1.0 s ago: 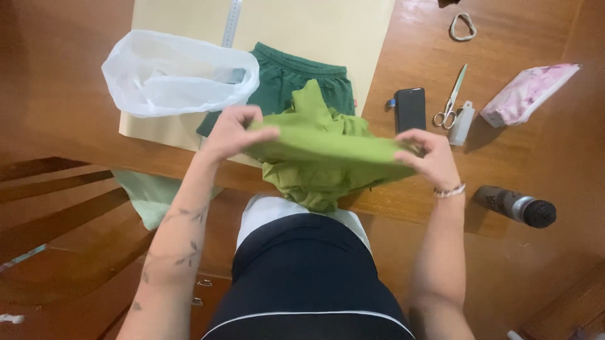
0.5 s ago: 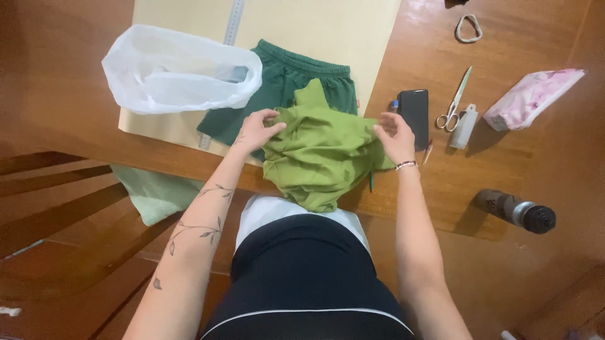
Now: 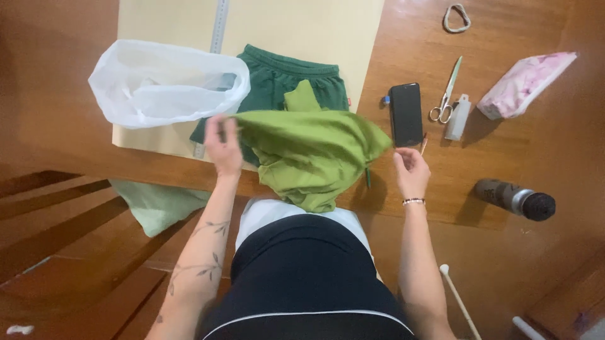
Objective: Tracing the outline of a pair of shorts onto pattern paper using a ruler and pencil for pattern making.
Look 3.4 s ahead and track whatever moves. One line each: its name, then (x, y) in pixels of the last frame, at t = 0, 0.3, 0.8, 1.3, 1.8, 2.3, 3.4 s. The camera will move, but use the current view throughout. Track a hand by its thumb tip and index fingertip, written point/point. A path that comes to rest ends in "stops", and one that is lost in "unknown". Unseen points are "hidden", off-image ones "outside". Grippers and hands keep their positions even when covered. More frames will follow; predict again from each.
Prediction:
light green fabric: (312, 153) (304, 150) (310, 154) (308, 97) (308, 97) (308, 97) (326, 79)
white plastic bag: (168, 85) (168, 85) (168, 85) (168, 85) (168, 85) (168, 85) (247, 42)
left hand: (230, 120)/(231, 117) (259, 149)/(232, 146) (236, 130)/(245, 129) (270, 160)/(274, 154) (290, 150)/(295, 149) (302, 159)/(302, 156) (263, 98)/(272, 90)
right hand: (395, 155)/(396, 149) (355, 173)/(360, 174) (380, 140)/(377, 131) (374, 171)/(377, 165) (368, 226)/(365, 225) (345, 205)/(343, 201) (264, 123)/(326, 75)

